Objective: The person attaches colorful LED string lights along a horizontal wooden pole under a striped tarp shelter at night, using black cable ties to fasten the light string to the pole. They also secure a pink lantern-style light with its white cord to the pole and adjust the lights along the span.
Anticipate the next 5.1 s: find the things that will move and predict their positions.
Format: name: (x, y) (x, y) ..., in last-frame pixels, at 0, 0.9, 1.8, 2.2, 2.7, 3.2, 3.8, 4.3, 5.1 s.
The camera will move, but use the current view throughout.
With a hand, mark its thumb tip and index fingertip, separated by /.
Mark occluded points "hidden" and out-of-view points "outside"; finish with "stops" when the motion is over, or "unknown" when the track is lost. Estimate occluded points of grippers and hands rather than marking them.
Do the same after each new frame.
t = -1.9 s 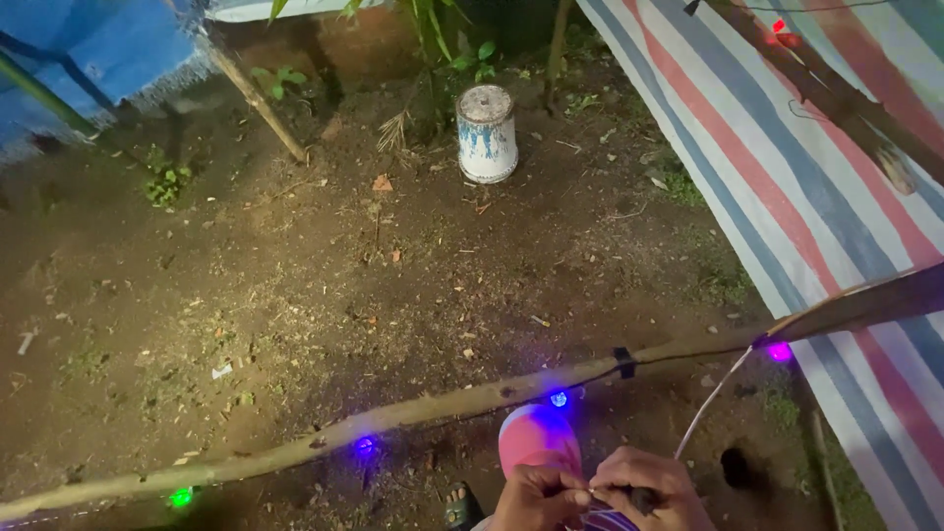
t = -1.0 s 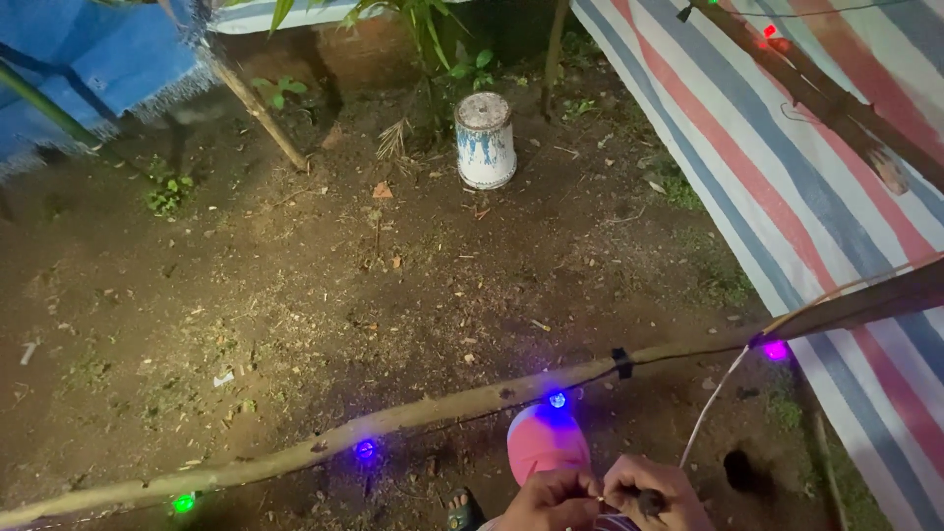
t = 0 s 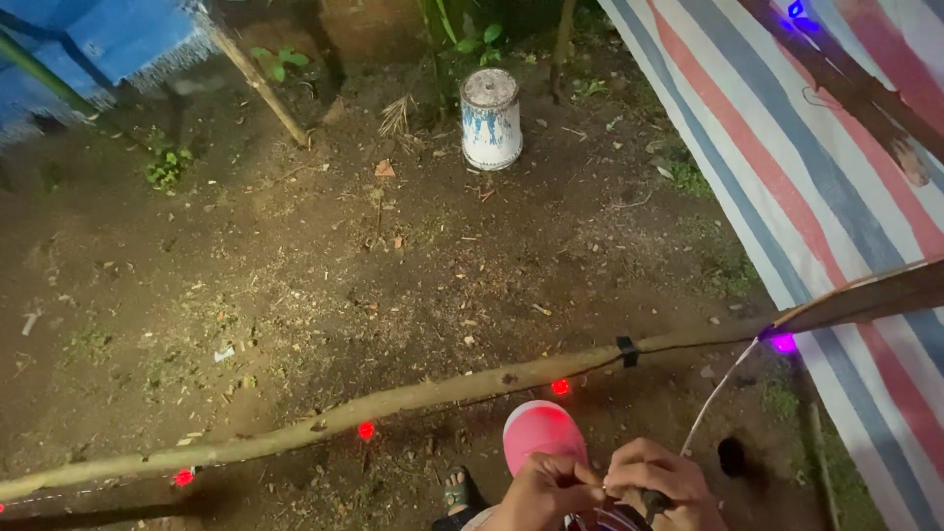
black tape roll: (655, 501) (647, 519) (640, 527) (641, 480) (634, 514) (631, 478) (635, 519) (638, 473) (643, 485)
left hand: (596, 497)/(595, 496) (589, 496)/(596, 490) (590, 498)/(596, 489) (588, 503)/(589, 501) (591, 486)/(599, 479) (592, 481)/(592, 476) (589, 484)/(595, 482) (601, 490)/(600, 484) (600, 477)/(596, 471)
right hand: (610, 493)/(611, 483) (617, 495)/(613, 476) (626, 507)/(612, 480) (621, 497)/(620, 496) (627, 489)/(615, 470) (616, 484)/(607, 483) (621, 494)/(611, 475) (622, 486)/(618, 485) (617, 477)/(615, 464)

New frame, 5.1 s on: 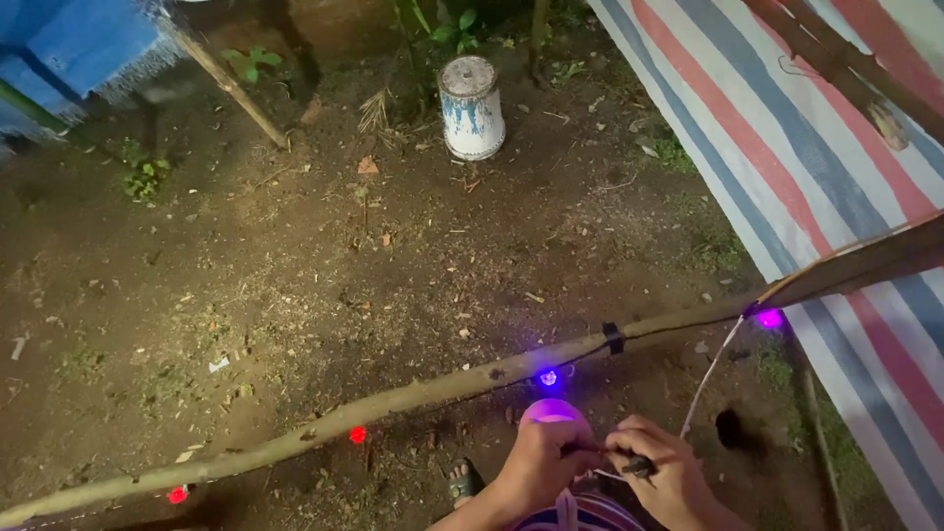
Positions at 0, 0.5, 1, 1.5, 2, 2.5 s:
pink lantern light: (552, 414) (547, 416) (570, 424) (627, 499) outside outside
black tape roll: (639, 466) (632, 436) (619, 485) (659, 528) outside outside
white power cord: (708, 372) (708, 375) (705, 400) (702, 413) (691, 423) (698, 434)
left hand: (595, 462)/(591, 457) (597, 443)/(592, 438) (596, 459)/(603, 446) (624, 515)/(628, 510) outside outside
right hand: (613, 459)/(610, 448) (606, 446)/(598, 438) (590, 490)/(589, 470) outside/(627, 519) outside outside

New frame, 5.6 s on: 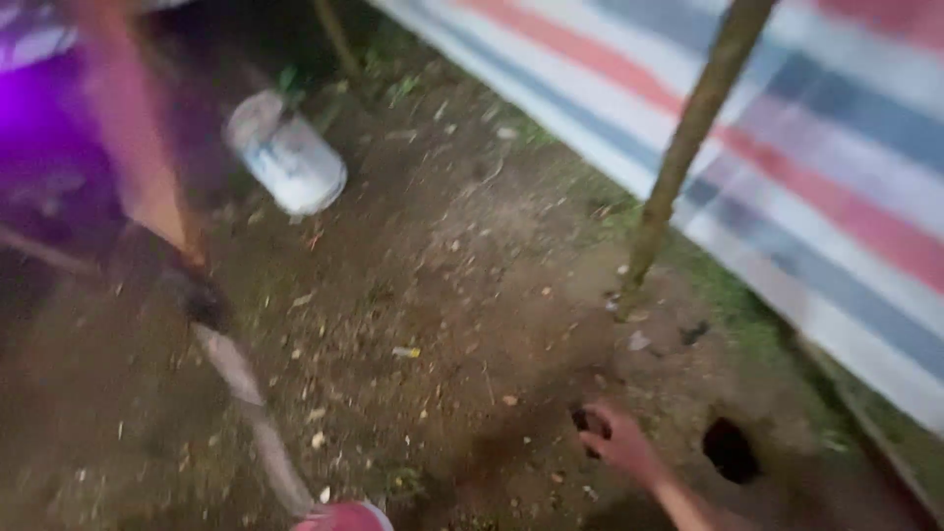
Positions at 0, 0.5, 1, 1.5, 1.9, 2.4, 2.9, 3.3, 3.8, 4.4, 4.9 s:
black tape roll: (587, 425) outside outside outside hidden outside hidden outside outside hidden hidden
right hand: (585, 439)/(580, 415) outside outside unknown

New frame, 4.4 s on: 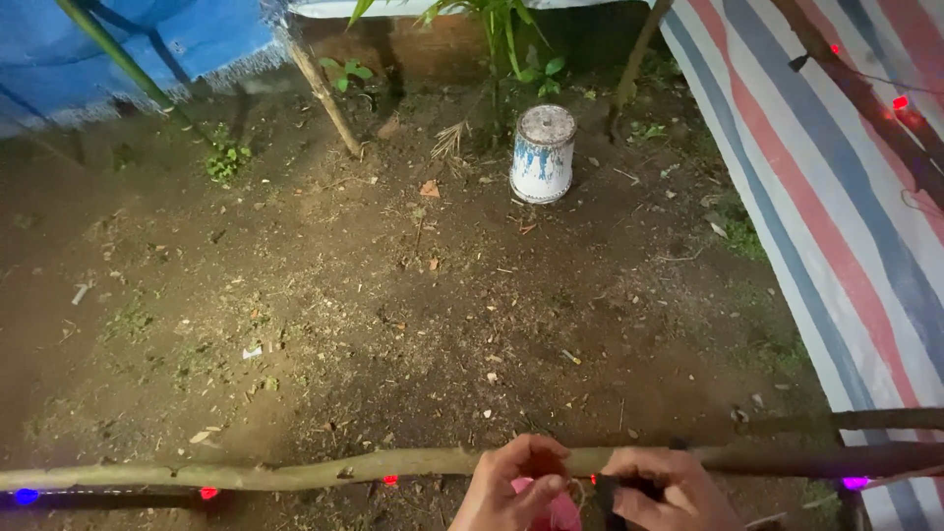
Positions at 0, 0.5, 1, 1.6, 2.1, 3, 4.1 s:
pink lantern light: (549, 506) (535, 513) (529, 507) (560, 518) (558, 508) (557, 504) (548, 514)
black tape roll: (622, 493) (596, 451) (597, 436) (563, 445) (562, 454) (597, 477) (581, 491)
left hand: (563, 485)/(565, 460) (557, 498)/(557, 474) (577, 512)/(555, 487) (572, 495)/(570, 483) (566, 489)/(562, 475) (545, 460)/(550, 449) (541, 485)/(560, 488)
right hand: (612, 498)/(605, 495) (579, 469)/(567, 449) (594, 454)/(573, 436) (569, 445)/(549, 400) (579, 489)/(562, 462) (566, 487)/(557, 471) (580, 513)/(566, 479)

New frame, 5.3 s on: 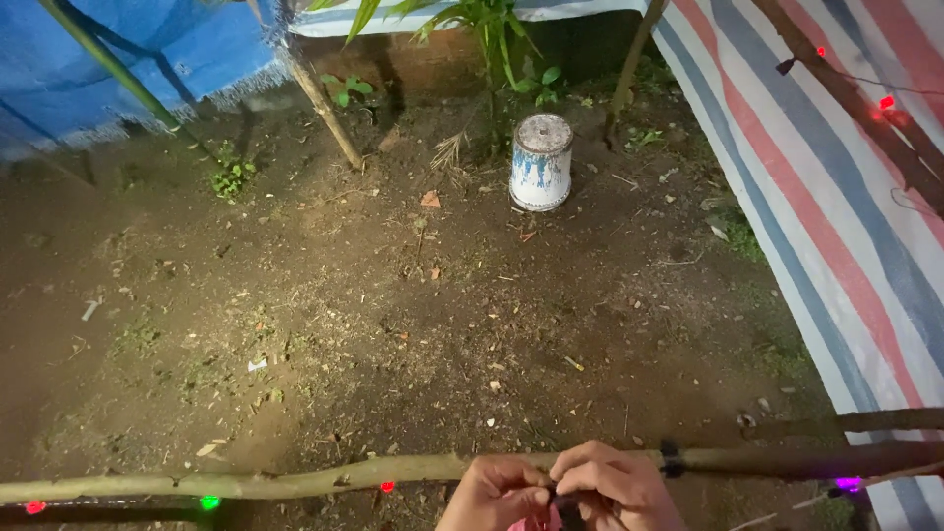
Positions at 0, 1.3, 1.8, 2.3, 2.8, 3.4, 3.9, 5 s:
pink lantern light: (537, 521) (550, 513) (532, 512) (525, 510) (553, 510) (556, 506) (546, 506) (545, 502)
black tape roll: (569, 510) (549, 451) (574, 491) (562, 505) (565, 470) (540, 425) (553, 490) (575, 478)
white power cord: (757, 521) (768, 517) (776, 510) (771, 508) (771, 507) (793, 503) (770, 505) (780, 500)
left hand: (548, 498)/(548, 501) (534, 470)/(535, 472) (533, 492)/(541, 491) (542, 489)/(550, 484) (554, 474)/(546, 481) (543, 465)/(553, 464) (533, 477)/(537, 471) (563, 488)/(555, 486)
right hand: (572, 501)/(560, 499) (553, 485)/(553, 496) (562, 505)/(557, 491) (557, 505)/(557, 504) (576, 473)/(565, 469) (548, 451)/(546, 452) (563, 499)/(568, 473) (580, 470)/(570, 472)

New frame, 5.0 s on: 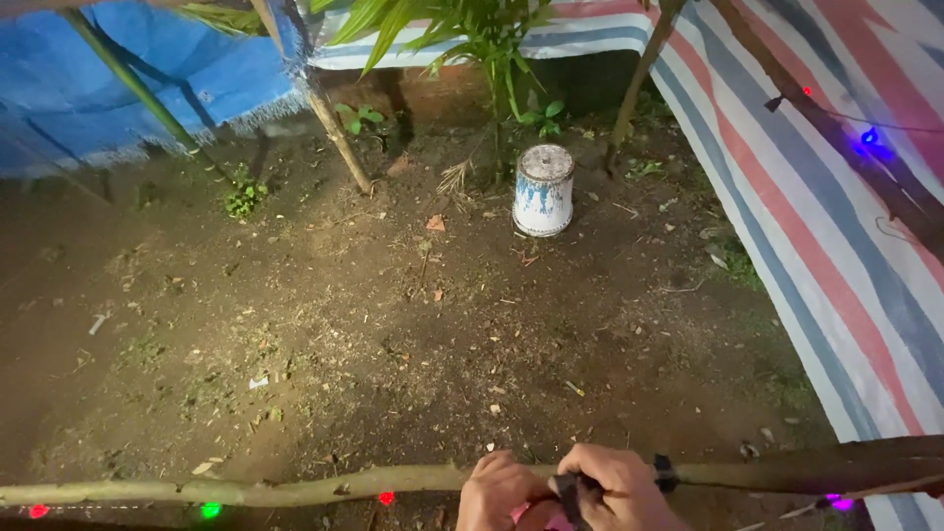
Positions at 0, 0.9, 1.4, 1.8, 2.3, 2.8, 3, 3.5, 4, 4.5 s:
black tape roll: (572, 494) (551, 481) (556, 476) (552, 480) (549, 485) (549, 486) (556, 490) (564, 490) (562, 500) (552, 458)
white power cord: (774, 518) (793, 520) (746, 522) (749, 524) (753, 526) (745, 523) (742, 522) (750, 519) (749, 520) (763, 520)
left hand: (560, 504)/(553, 501) (548, 495)/(551, 490) (554, 485)/(553, 483) (553, 493)/(549, 493) (549, 486)/(543, 483) (559, 482)/(541, 438) (538, 497)/(538, 434) (542, 496)/(548, 445) (543, 498)/(559, 482) (543, 492)/(545, 491)
right hand: (577, 486)/(568, 488) (605, 458)/(600, 452) (586, 508)/(581, 484) (585, 520)/(567, 491) (578, 511)/(566, 493) (585, 515)/(552, 481) (590, 510)/(576, 499) (552, 519)/(566, 482) (564, 485)/(566, 496) (554, 461)/(554, 453)

